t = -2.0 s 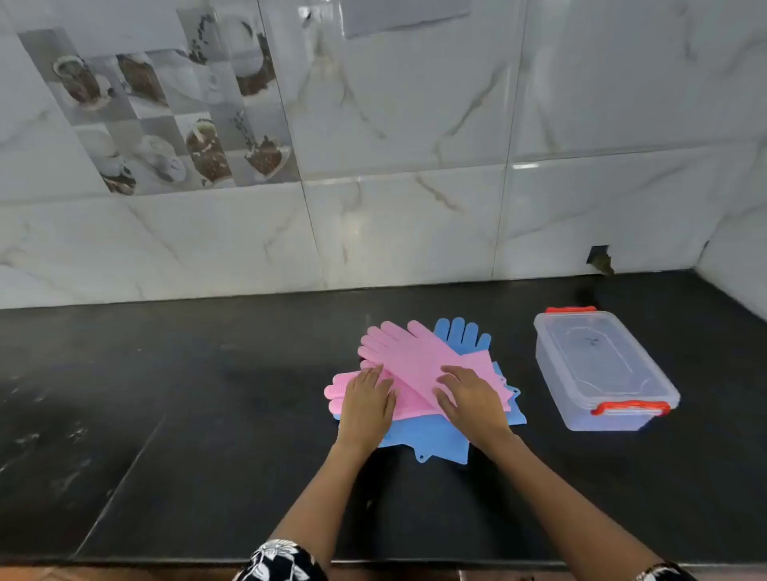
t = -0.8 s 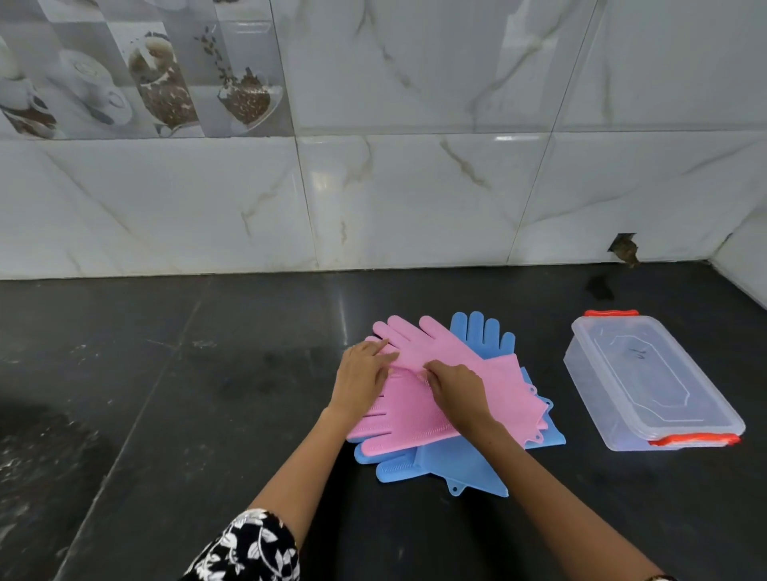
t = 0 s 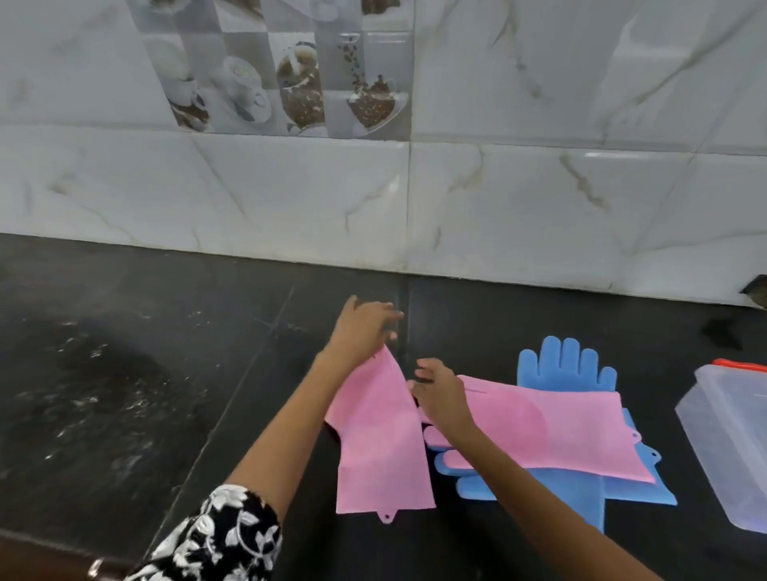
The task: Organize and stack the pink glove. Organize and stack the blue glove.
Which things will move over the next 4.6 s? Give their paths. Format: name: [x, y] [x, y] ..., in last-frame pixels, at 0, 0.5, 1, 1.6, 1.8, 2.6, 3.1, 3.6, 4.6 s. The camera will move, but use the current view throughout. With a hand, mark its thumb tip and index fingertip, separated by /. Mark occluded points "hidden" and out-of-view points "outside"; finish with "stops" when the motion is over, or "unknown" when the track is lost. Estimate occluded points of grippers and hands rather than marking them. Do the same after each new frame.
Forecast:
pink silicone glove: [380, 425] [377, 436] [357, 428] stops
pink silicone glove: [533, 426] [533, 426] [530, 427] [516, 431] [433, 411] [347, 386] [348, 366] stops
blue silicone glove: [566, 389] [566, 389] [566, 389] [566, 389] [566, 389] [566, 389] [566, 389] [561, 435] [653, 470]
blue silicone glove: [545, 473] [545, 473] [545, 473] [545, 473] [545, 473] [545, 473] [545, 473] [529, 438] [542, 449]
left hand: [393, 330]/[402, 312] [388, 392]/[370, 360] [389, 374]/[383, 350] [428, 381]/[432, 378] [362, 370]/[367, 364] [363, 389]/[359, 359] [349, 371]/[350, 342] [514, 452]/[506, 418] [503, 433]/[498, 400]
right hand: [413, 384]/[414, 369] [457, 383]/[454, 365] [477, 376]/[471, 361] [515, 383]/[508, 376] [459, 376]/[452, 371] [377, 393]/[377, 365] [393, 389]/[394, 368] [555, 427]/[578, 404] [545, 456]/[541, 419]

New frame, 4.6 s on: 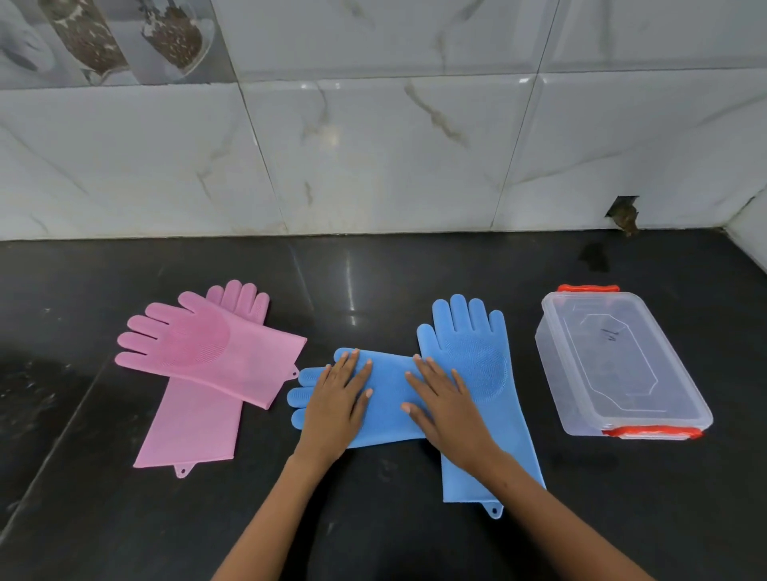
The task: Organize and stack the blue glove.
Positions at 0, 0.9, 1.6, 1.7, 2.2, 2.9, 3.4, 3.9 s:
blue silicone glove: [482, 401] [437, 402] stops
blue silicone glove: [386, 399] [381, 395] [410, 307] [376, 337] [358, 361] [339, 396] [349, 408] [349, 408]
left hand: [368, 387]/[366, 355] [362, 425]/[362, 425] [384, 269]/[386, 269] [339, 295]/[346, 296] [367, 356]/[378, 352] [338, 356]/[346, 344] [356, 381]/[350, 346] [369, 392]/[359, 352]
right hand: [406, 402]/[408, 366] [424, 440]/[424, 434] [421, 328]/[423, 325] [376, 352]/[373, 339] [387, 388]/[397, 354] [327, 436]/[332, 429] [396, 337]/[400, 325] [414, 388]/[435, 363]

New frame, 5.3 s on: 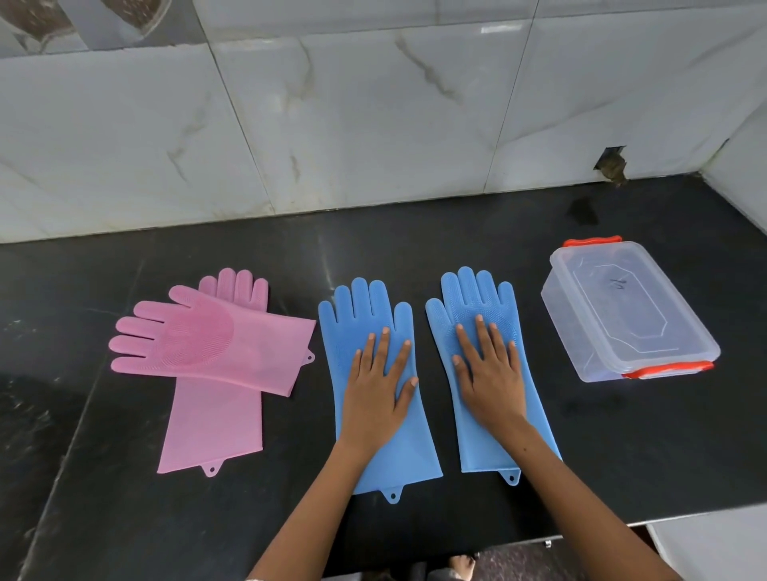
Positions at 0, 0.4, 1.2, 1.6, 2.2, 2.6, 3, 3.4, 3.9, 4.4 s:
blue silicone glove: [491, 374] [491, 374] [529, 397] [548, 403] [391, 415] [366, 415] [363, 406] [360, 406] [362, 413] [364, 412]
left hand: [414, 376]/[402, 338] [414, 375]/[402, 335] [530, 341]/[516, 349] [520, 332]/[517, 349] [329, 345]/[328, 361] [333, 366]/[331, 365] [335, 363]/[332, 363] [323, 362]/[327, 370] [340, 382]/[335, 401] [337, 388]/[333, 384]
right hand: [457, 358]/[464, 324] [461, 357]/[470, 326] [539, 415]/[546, 406] [534, 416]/[539, 403] [349, 423]/[354, 398] [416, 361]/[420, 352] [399, 315]/[404, 303] [406, 348]/[415, 339] [415, 417]/[420, 403] [412, 381]/[423, 371]

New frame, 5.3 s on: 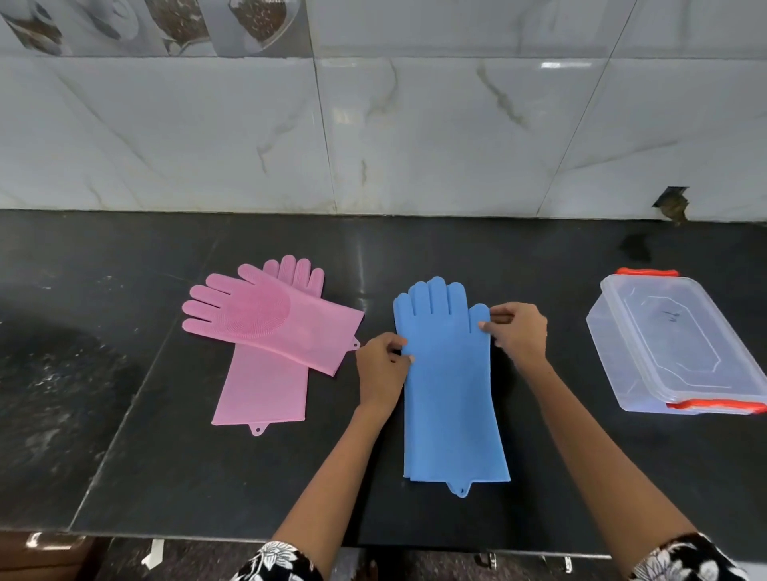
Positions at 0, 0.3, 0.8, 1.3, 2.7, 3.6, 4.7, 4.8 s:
blue silicone glove: [448, 383] [449, 384] [446, 381] [444, 382] [439, 380] [432, 331] [438, 326] [441, 335]
blue silicone glove: [445, 386] [445, 387] [442, 383] [440, 384] hidden [432, 331] [438, 326] [441, 335]
left hand: [412, 356]/[408, 343] [411, 334]/[404, 331] [408, 340]/[399, 337] [415, 403]/[409, 415] [384, 404]/[402, 387] [398, 358]/[399, 329] [424, 341]/[417, 311] [430, 352]/[422, 322]
right hand: [480, 323]/[490, 312] [479, 321]/[485, 312] [478, 338]/[485, 335] [486, 430]/[491, 420] [483, 401]/[470, 387] [425, 346]/[430, 315] [435, 377]/[431, 369] [442, 385]/[437, 380]

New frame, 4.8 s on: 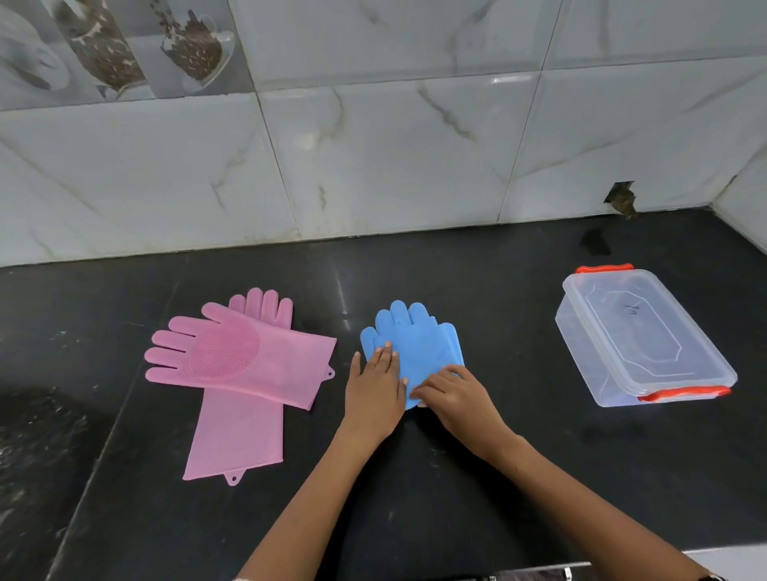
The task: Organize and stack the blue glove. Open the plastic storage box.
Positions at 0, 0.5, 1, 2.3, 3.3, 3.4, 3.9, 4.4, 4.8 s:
blue silicone glove: [415, 353] [417, 375] [426, 381] stops
blue silicone glove: [415, 353] [417, 375] [430, 387] stops
clear plastic box with red latches: [635, 345] [635, 345] [635, 345] [605, 358] [594, 368] [592, 367] [596, 369] [607, 371] [606, 375]
clear plastic box lid: [647, 329] [647, 329] [647, 329] [617, 344] [606, 354] [606, 354] [614, 357] [623, 357] [627, 363]
left hand: [405, 372]/[395, 342] [417, 384]/[409, 349] [436, 383]/[441, 364] [640, 356]/[633, 317] [555, 336]/[544, 299] [550, 333]/[537, 300] [550, 335]/[568, 309] [609, 416]/[549, 299] [596, 416]/[534, 304]
right hand: [421, 405]/[414, 400] [430, 380]/[433, 346] [486, 359]/[492, 333] [692, 330]/[681, 355] [630, 339]/[620, 306] [630, 338]/[620, 305] [631, 341]/[623, 308] [628, 410]/[591, 315] [624, 414]/[588, 330]

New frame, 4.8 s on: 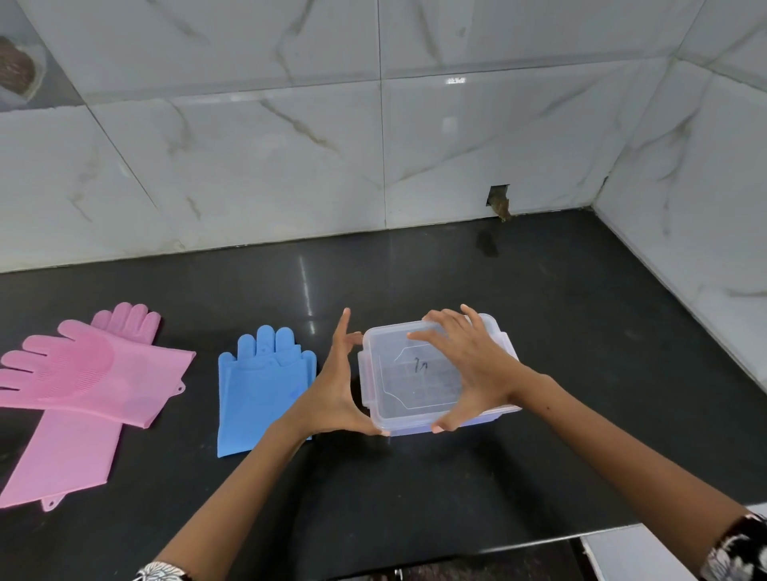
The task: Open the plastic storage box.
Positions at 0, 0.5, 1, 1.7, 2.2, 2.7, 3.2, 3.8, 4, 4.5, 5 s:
clear plastic box with red latches: [434, 380] [437, 391] [441, 390] [438, 385] [431, 381] [434, 379] [431, 377] [431, 377] [431, 377] [438, 371] [461, 349]
clear plastic box lid: [436, 368] [445, 386] [443, 380] [440, 376] [455, 353] [458, 352] [456, 297] [410, 294] stops
left hand: [399, 422]/[353, 312] [401, 437]/[356, 326] [412, 437]/[362, 330] [409, 426]/[367, 330] [398, 429]/[355, 326] [394, 395]/[377, 352] [350, 315]/[375, 294] [328, 262]/[348, 282] [358, 286]/[349, 286] [412, 358]/[383, 320] [440, 336]/[413, 300]
right hand: [425, 419]/[409, 336] [426, 391]/[421, 331] [417, 440]/[393, 349] [407, 426]/[400, 358] [421, 397]/[410, 337] [541, 364]/[524, 333] [533, 297]/[527, 280] [467, 285]/[475, 295] [477, 293]/[467, 290] [464, 363]/[459, 328] [484, 338]/[485, 314]

